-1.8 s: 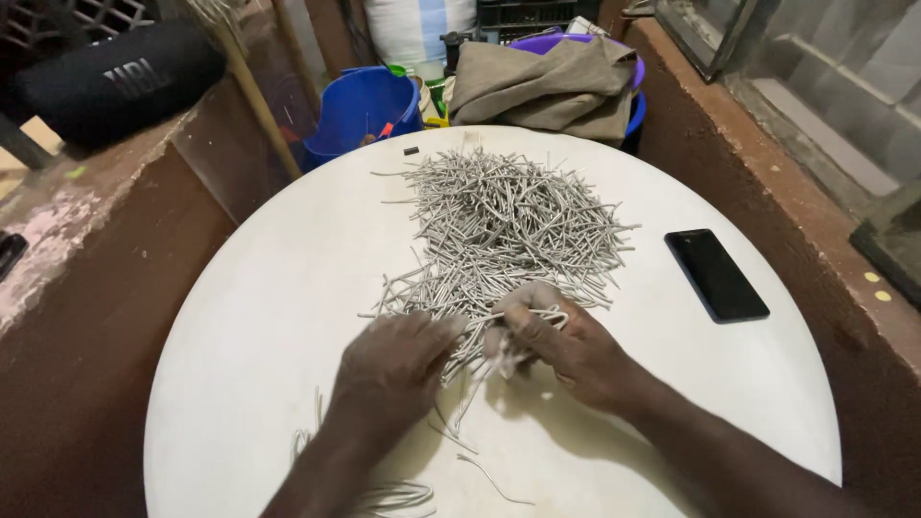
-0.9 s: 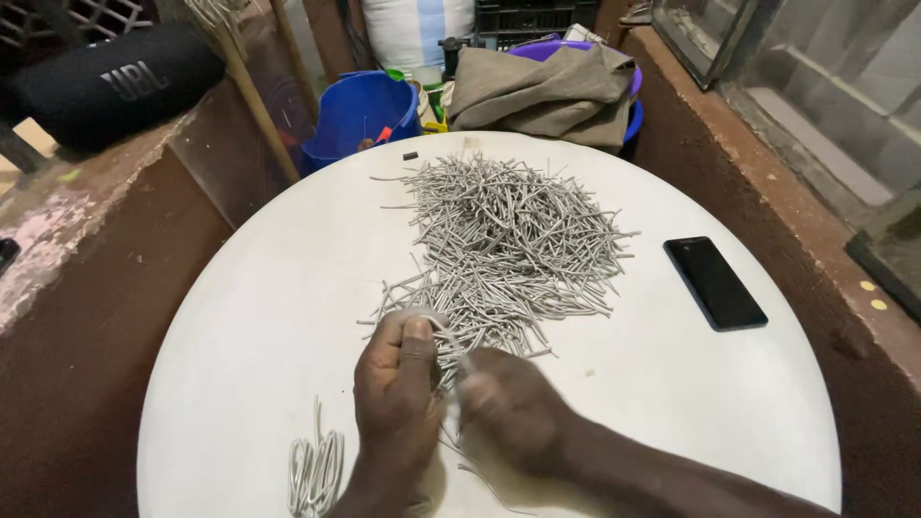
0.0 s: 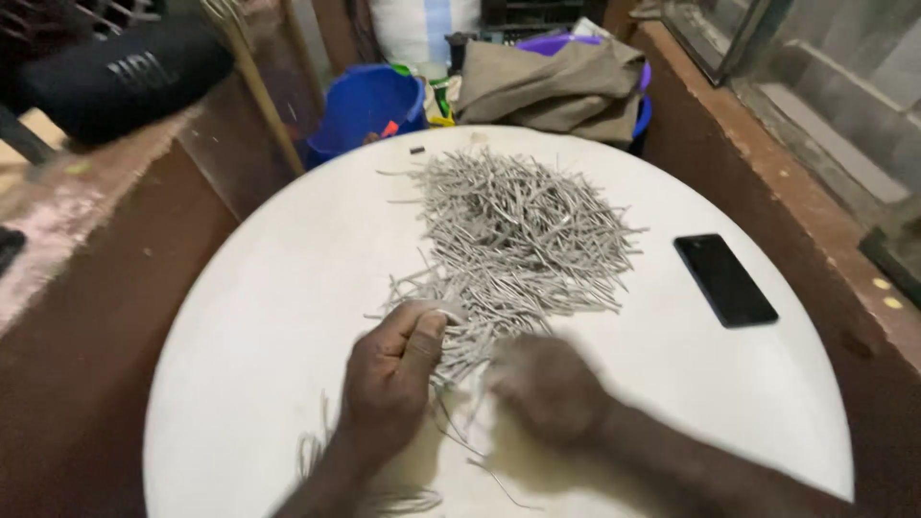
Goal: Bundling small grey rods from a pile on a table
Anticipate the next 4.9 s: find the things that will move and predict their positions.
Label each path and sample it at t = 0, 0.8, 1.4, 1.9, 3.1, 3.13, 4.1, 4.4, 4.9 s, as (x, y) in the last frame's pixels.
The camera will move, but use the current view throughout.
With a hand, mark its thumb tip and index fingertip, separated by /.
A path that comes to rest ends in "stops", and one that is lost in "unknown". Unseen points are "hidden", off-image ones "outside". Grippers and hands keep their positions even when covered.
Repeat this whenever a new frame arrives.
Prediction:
small bunch of grey rods: (468, 338) (592, 318) (599, 317) (570, 327) (499, 320) (499, 319) (532, 312) (550, 325) (535, 312)
left hand: (450, 336)/(471, 333) (508, 384)/(501, 396) (516, 405)/(515, 395) (484, 370)/(504, 370) (468, 332)/(478, 335) (468, 333)/(479, 339) (480, 343)/(487, 356) (476, 340)/(486, 353) (457, 338)/(470, 341)
right hand: (494, 382)/(498, 390) (551, 327)/(587, 342) (551, 331)/(591, 339) (555, 369)/(575, 369) (516, 335)/(489, 314) (516, 333)/(487, 316) (512, 311)/(503, 327) (525, 361)/(540, 384) (535, 327)/(522, 329)

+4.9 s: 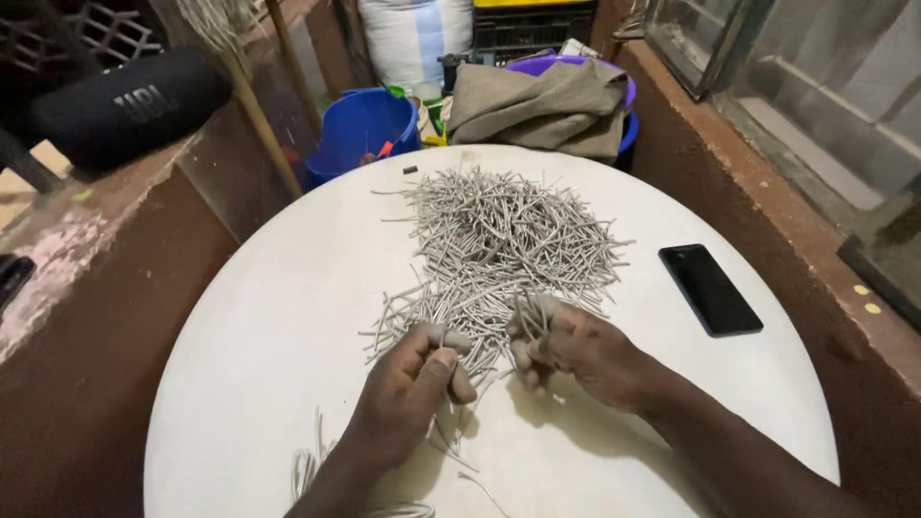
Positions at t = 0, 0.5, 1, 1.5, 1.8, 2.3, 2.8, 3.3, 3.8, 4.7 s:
small bunch of grey rods: (530, 322) (533, 350) (485, 334) (472, 345) (460, 371) (454, 359) (456, 353) (452, 360) (476, 339) (497, 332)
left hand: (453, 348)/(466, 351) (457, 342)/(480, 348) (445, 338)/(458, 361) (416, 342)/(431, 371) (408, 337)/(424, 364) (404, 330)/(418, 334) (404, 323)/(429, 338) (401, 330)/(412, 356) (431, 334)/(430, 321) (465, 351)/(469, 346)
right hand: (530, 337)/(517, 339) (530, 313)/(520, 340) (501, 355)/(504, 380) (514, 352)/(531, 409) (478, 352)/(507, 420) (483, 345)/(486, 393) (480, 336)/(487, 390) (485, 339)/(488, 374) (511, 325)/(508, 334) (503, 330)/(494, 318)

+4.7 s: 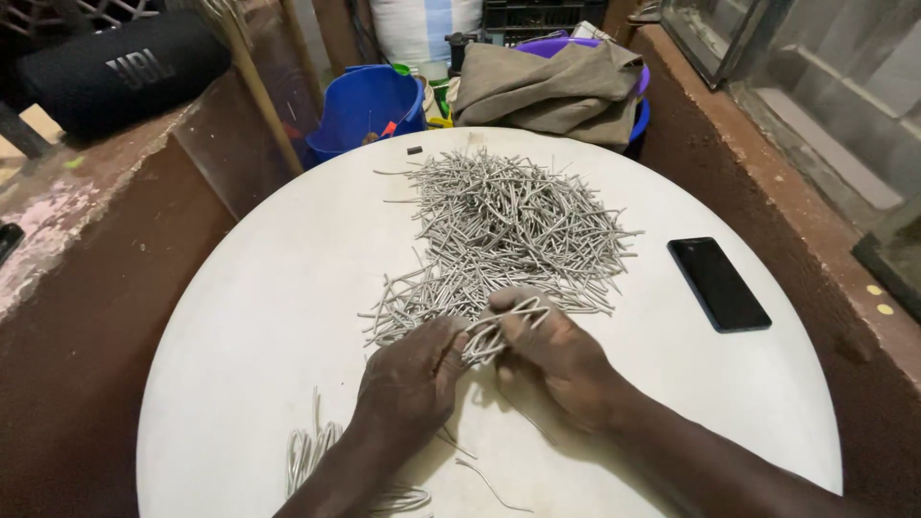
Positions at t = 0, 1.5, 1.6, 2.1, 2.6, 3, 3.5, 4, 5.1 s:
small bunch of grey rods: (501, 325) (514, 329) (506, 360) (495, 357) (500, 365) (518, 335) (492, 327) (530, 377) (485, 363)
left hand: (467, 344)/(471, 339) (472, 352)/(455, 377) (469, 354)/(457, 373) (459, 338)/(473, 358) (468, 346)/(466, 373) (479, 367)/(482, 386) (463, 345)/(458, 307) (493, 367)/(500, 346) (444, 336)/(467, 340)
right hand: (508, 324)/(498, 311) (533, 306)/(554, 348) (530, 359)/(565, 377) (514, 366)/(541, 392) (526, 335)/(558, 365) (527, 320)/(542, 373) (518, 322)/(490, 349) (506, 346)/(515, 378) (517, 389)/(548, 414)

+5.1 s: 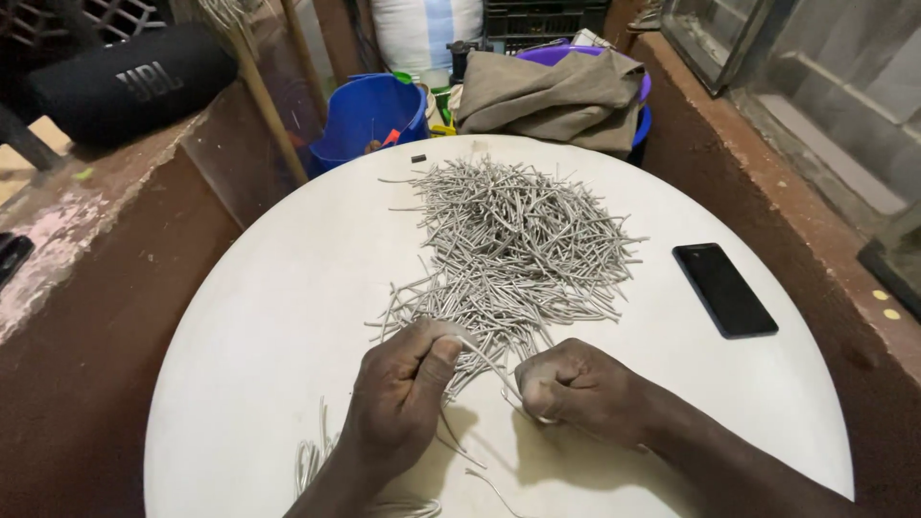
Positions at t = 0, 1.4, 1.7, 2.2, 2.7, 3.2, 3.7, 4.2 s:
small bunch of grey rods: (492, 367) (513, 364) (489, 368) (470, 355) (463, 356) (528, 337) (519, 387) (499, 339)
left hand: (452, 340)/(474, 344) (478, 359)/(497, 355) (461, 350)/(489, 350) (454, 338)/(483, 339) (454, 340)/(478, 345) (491, 354)/(490, 298) (519, 396)/(498, 423) (459, 354)/(465, 369)
right hand: (525, 393)/(555, 418) (546, 375)/(602, 390) (497, 383)/(528, 400) (497, 368)/(510, 395) (489, 367)/(508, 398) (541, 310)/(523, 374) (512, 376)/(541, 409) (545, 315)/(514, 347)

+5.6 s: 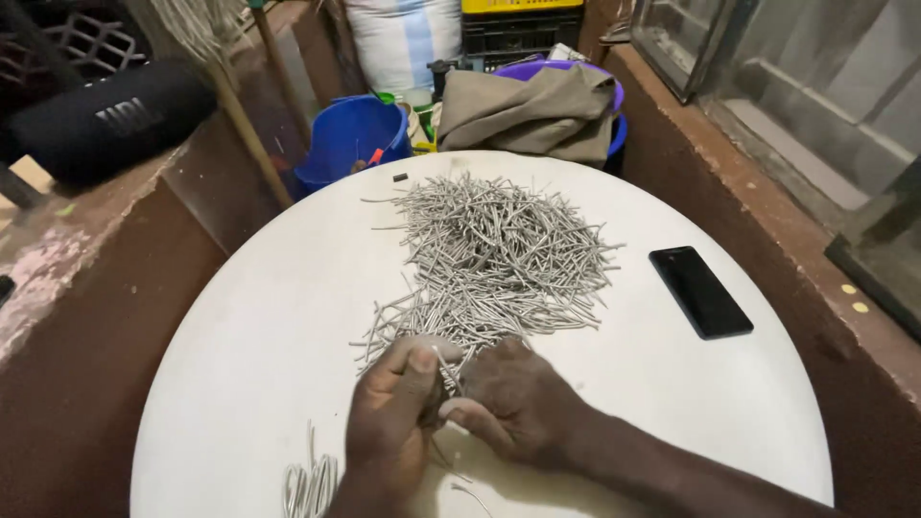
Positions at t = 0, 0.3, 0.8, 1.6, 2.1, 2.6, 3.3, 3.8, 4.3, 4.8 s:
small bunch of grey rods: (448, 371) (525, 364) (478, 367) (503, 351) (510, 368) (487, 351) (503, 341) (475, 332) (454, 360) (499, 369)
left hand: (433, 352)/(461, 356) (480, 384)/(494, 388) (450, 368)/(475, 360) (426, 378)/(442, 360) (486, 382)/(498, 353) (463, 372)/(466, 390) (449, 357)/(453, 408) (441, 351)/(460, 347) (414, 348)/(426, 358) (455, 380)/(463, 386)
right hand: (453, 408)/(473, 419) (546, 340)/(602, 372) (497, 374)/(558, 394) (525, 321)/(557, 373) (512, 403)/(507, 414) (503, 353)/(494, 346) (495, 355)/(516, 402) (522, 318)/(516, 378) (483, 372)/(464, 417) (544, 330)/(537, 370)

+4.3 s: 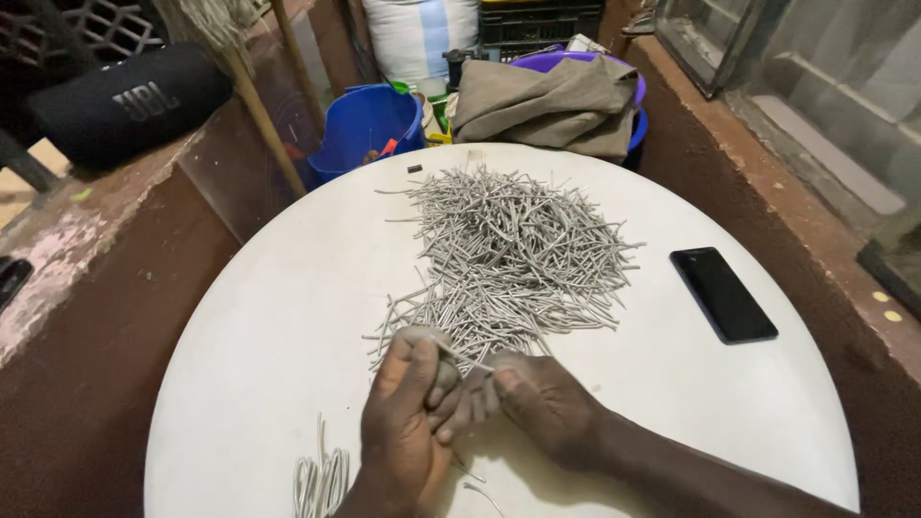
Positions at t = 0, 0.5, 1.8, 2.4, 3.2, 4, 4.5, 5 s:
small bunch of grey rods: (469, 360) (514, 369) (509, 362) (516, 380) (504, 353) (515, 354) (493, 365) (507, 384)
left hand: (429, 345)/(440, 356) (471, 380)/(478, 386) (478, 388)/(480, 397) (510, 418)/(508, 422) (493, 380)/(490, 361) (499, 383)/(489, 396) (479, 370)/(492, 371) (489, 404)/(487, 399)
right hand: (500, 372)/(478, 417) (561, 332)/(552, 372) (534, 318)/(550, 387) (523, 325)/(541, 387) (530, 352)/(526, 389) (538, 312)/(524, 354) (513, 362)/(517, 383) (514, 378)/(579, 393)

